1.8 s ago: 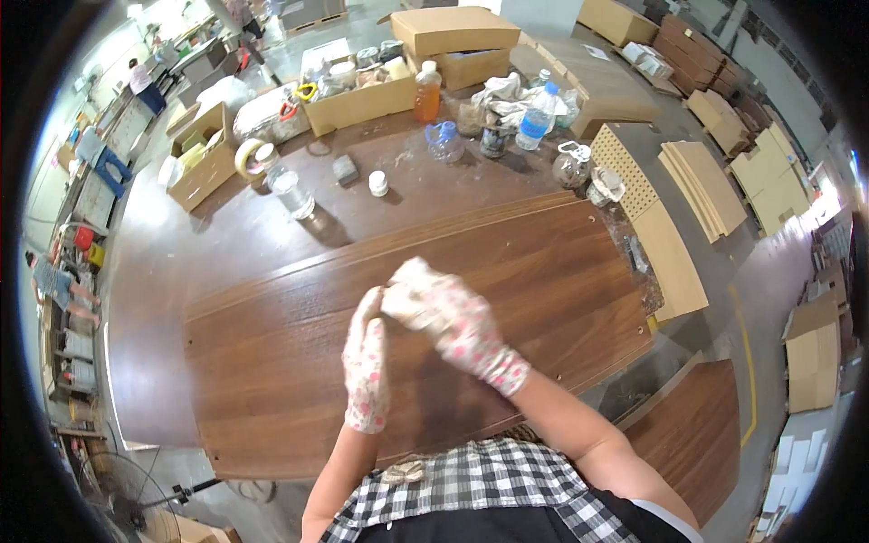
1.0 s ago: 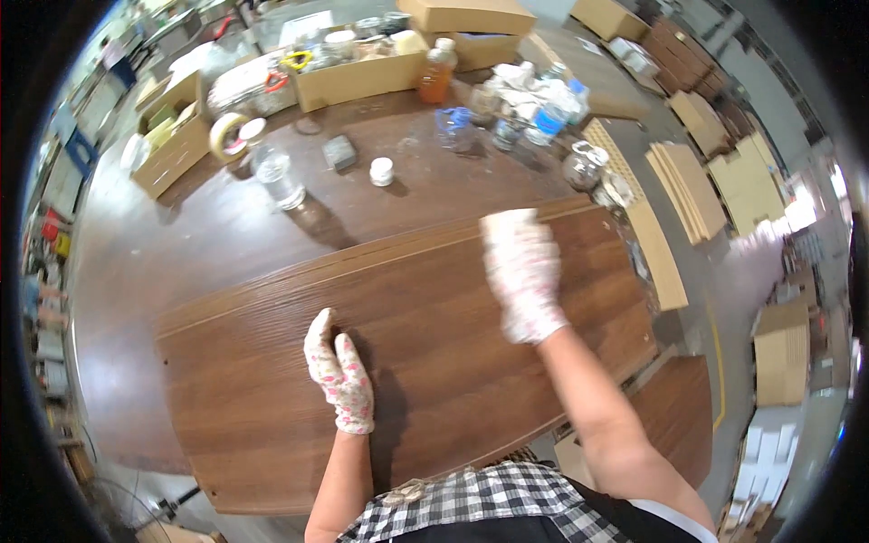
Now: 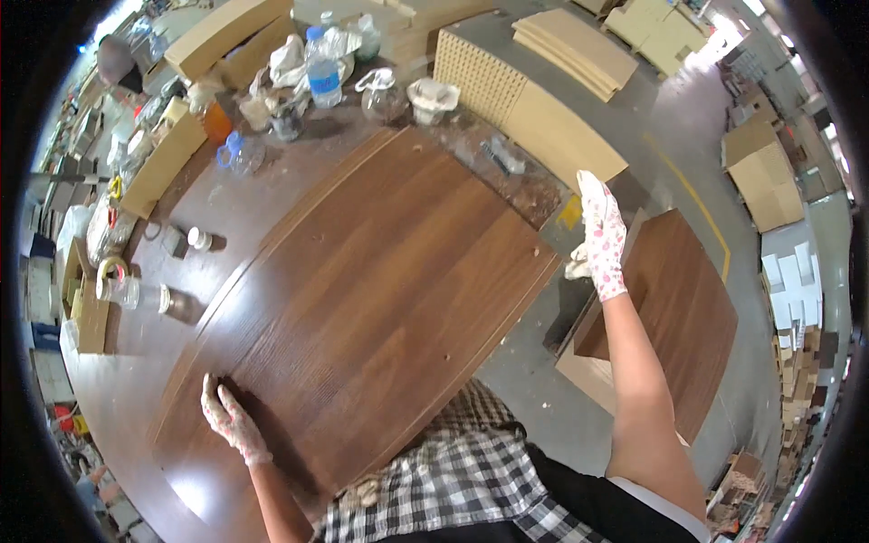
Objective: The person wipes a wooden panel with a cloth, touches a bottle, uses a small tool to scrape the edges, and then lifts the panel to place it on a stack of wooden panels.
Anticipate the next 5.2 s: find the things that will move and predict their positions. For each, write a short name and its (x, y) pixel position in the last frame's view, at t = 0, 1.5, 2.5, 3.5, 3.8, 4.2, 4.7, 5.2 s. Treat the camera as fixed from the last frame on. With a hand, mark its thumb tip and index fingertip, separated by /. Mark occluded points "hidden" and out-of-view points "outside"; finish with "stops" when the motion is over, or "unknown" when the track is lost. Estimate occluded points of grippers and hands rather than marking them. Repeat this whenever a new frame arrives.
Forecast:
white wiping cloth: (580, 258) (488, 241) (678, 416) (654, 415) (677, 422) (579, 265) (653, 402) (689, 515)
dark wooden panel with drilled holes: (367, 319) (367, 319) (367, 319) (367, 319) (546, 360) (566, 394) (678, 502) (671, 516)
left hand: (218, 388)/(206, 376) (213, 265)/(201, 244) (585, 402)/(592, 396) (496, 330)/(495, 346) (401, 356)/(409, 364) (441, 406)/(427, 420) (635, 482)/(602, 479) (640, 504)/(618, 501)
right hand: (590, 199)/(587, 178) (485, 275)/(494, 246) (679, 442)/(696, 433) (647, 425)/(660, 400) (663, 429)/(685, 401) (566, 285)/(571, 255) (705, 532)/(726, 521) (699, 508)/(719, 494)

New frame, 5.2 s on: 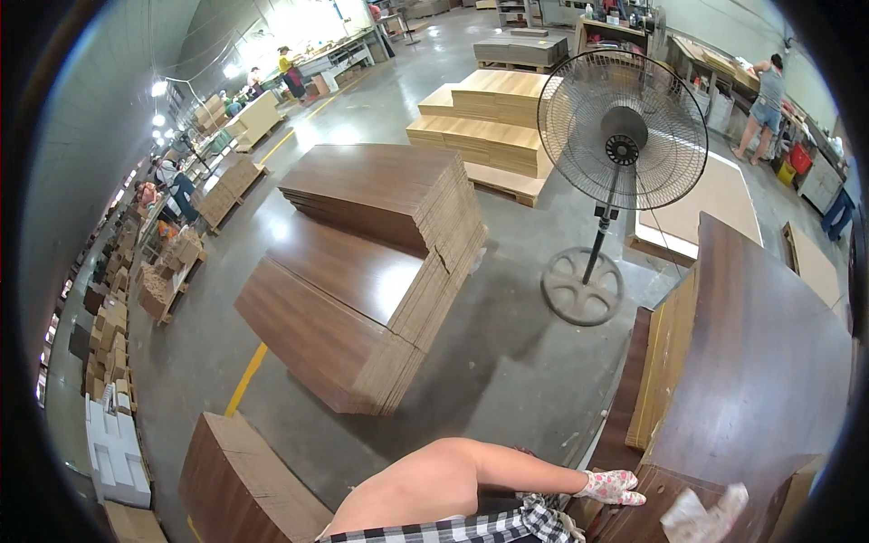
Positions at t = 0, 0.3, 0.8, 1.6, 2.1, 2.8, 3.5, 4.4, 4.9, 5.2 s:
white wiping cloth: (690, 514) hidden hidden (670, 520) outside outside outside outside hidden hidden
dark wooden panel with drilled holes: (672, 516) (680, 513) (670, 509) outside stops
left hand: (641, 503)/(620, 500) (634, 496)/(612, 491) (639, 478)/(614, 476) (635, 456)/(622, 446) (686, 442)/(703, 426) outside outside unknown
right hand: (700, 507)/(720, 494) outside (699, 537)/(714, 531) (647, 526)/(662, 507) outside outside outside outside unknown

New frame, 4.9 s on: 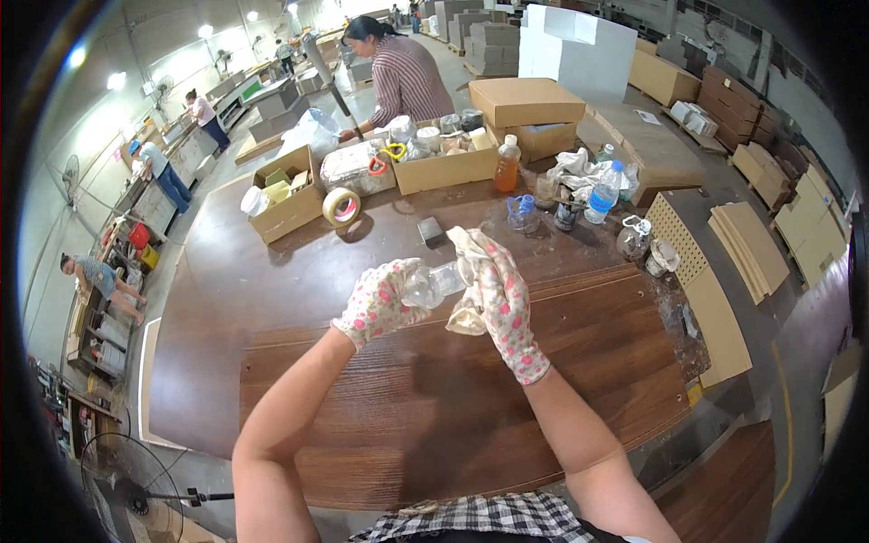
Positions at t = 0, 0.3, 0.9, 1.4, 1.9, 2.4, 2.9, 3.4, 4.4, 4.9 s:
white wiping cloth: (470, 282) (465, 312) (504, 298) (403, 327) (317, 330) (282, 333) (274, 337) (394, 327) (559, 294) (588, 287)
clear bottle with white cap: (429, 285) (419, 273) (381, 253) stops
left hand: (424, 310)/(420, 262) (420, 291)/(438, 256) (402, 261)/(376, 236) (267, 343)/(241, 326) (264, 373)/(240, 358) (264, 379)/(242, 360) (266, 380)/(244, 362) (266, 375)/(242, 358) (371, 342)/(355, 311) (347, 340)/(335, 311)
right hand: (480, 267)/(474, 242) (501, 285)/(498, 261) (507, 280)/(504, 263) (402, 329)/(404, 331) (296, 341)/(308, 343) (264, 340)/(277, 341) (261, 346)/(271, 344) (381, 326)/(388, 327) (545, 297)/(555, 301) (589, 288)/(591, 285)

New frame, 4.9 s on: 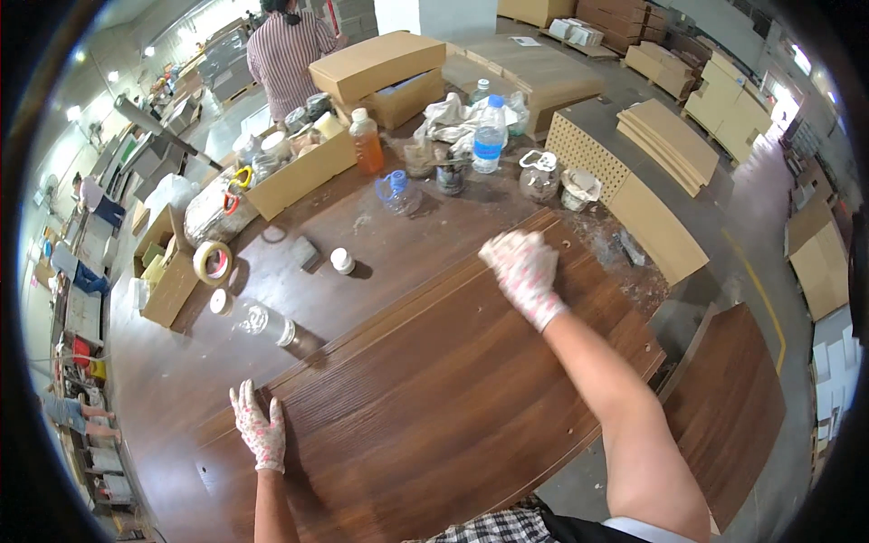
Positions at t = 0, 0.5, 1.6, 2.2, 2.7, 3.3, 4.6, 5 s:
white wiping cloth: (505, 250) (581, 230) (523, 272) (508, 274) (542, 305) (548, 292) (595, 255) (625, 260)
right hand: (507, 251)/(508, 246) (571, 215)/(581, 214) (498, 294)/(492, 281) (505, 290)/(500, 273) (507, 277)/(517, 271) (500, 277)/(510, 267) (593, 219)/(589, 208) (585, 235)/(578, 224)

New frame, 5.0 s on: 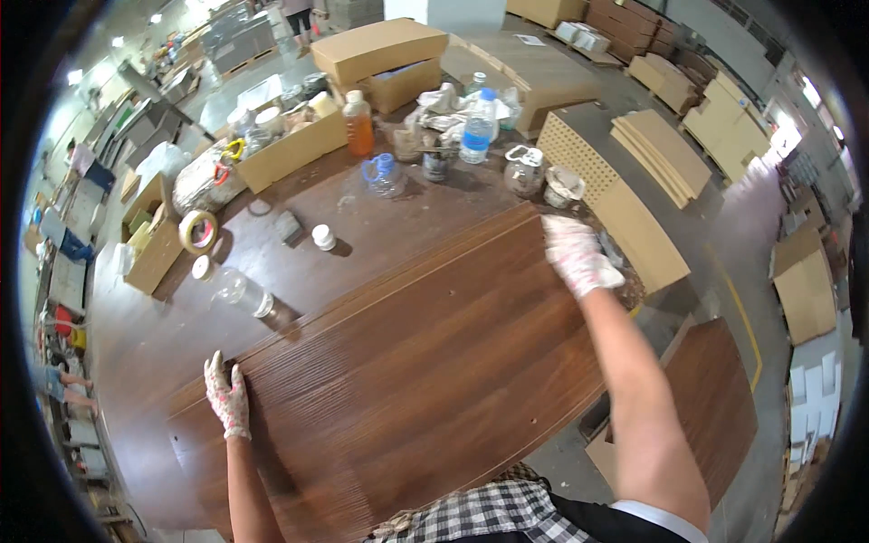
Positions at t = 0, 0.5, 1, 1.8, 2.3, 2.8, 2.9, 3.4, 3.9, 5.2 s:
white wiping cloth: (591, 261) (567, 309) (414, 262) (459, 247) (542, 272) (497, 292) (533, 276) (582, 256) (575, 266) (570, 268)
clear bottle with white cap: (238, 289) (228, 283) (342, 267) (255, 267) (232, 280) (231, 279) (227, 280) (236, 274) stops
left hand: (232, 369)/(215, 353) (252, 282)/(228, 271) (327, 293)/(317, 246) (280, 271)/(246, 256) (254, 276)/(224, 275) (253, 280)/(220, 280) (251, 287)/(218, 285) (261, 283)/(234, 279) (263, 282)/(238, 279) (256, 290)/(233, 284)
right hand: (552, 233)/(547, 223) (509, 293)/(496, 280) (418, 241)/(409, 228) (452, 242)/(445, 235) (492, 257)/(492, 246) (430, 287)/(426, 281) (471, 262)/(465, 254) (535, 225)/(533, 222) (525, 239)/(525, 228) (520, 240)/(520, 227)

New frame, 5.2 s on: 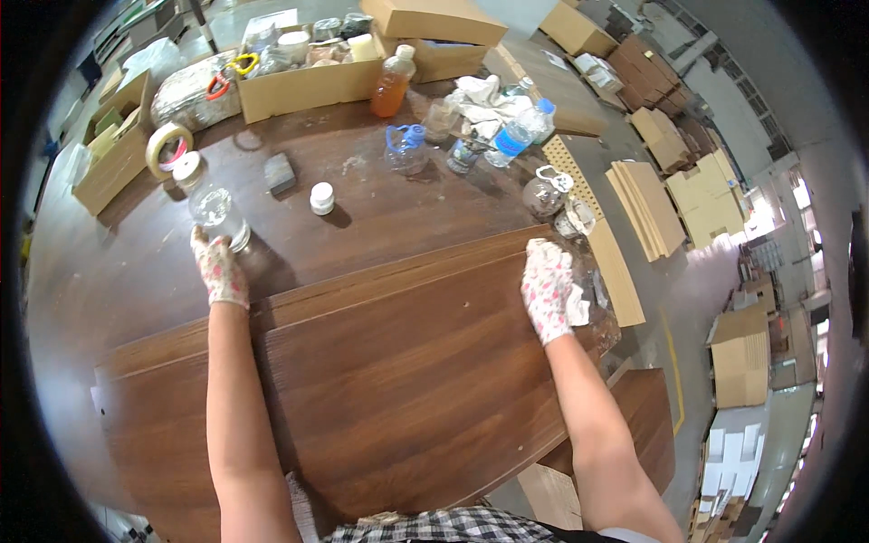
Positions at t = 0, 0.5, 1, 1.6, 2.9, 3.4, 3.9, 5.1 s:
white wiping cloth: (574, 300) (495, 307) (376, 335) (149, 360) (369, 334) (370, 338) (377, 335) (396, 353)
dark wooden panel with drilled holes: (373, 405) (373, 405) (373, 405) (272, 439) (446, 382) stops
small gray scraping pad: hidden hidden hidden hidden (577, 219) (489, 255) (496, 255) (546, 232)
left hand: (226, 238)/(199, 223) (115, 331)/(82, 320) (107, 402)/(83, 396) (99, 420)/(88, 411) (361, 347)/(349, 354) (359, 349)/(350, 353) (364, 350)/(353, 355) (380, 371)/(366, 374)
right hand: (533, 259)/(536, 246) (433, 294)/(421, 274) (327, 326)/(304, 297) (116, 394)/(100, 375) (576, 211)/(585, 198) (491, 259)/(489, 248) (497, 258)/(500, 253) (543, 245)/(533, 225)

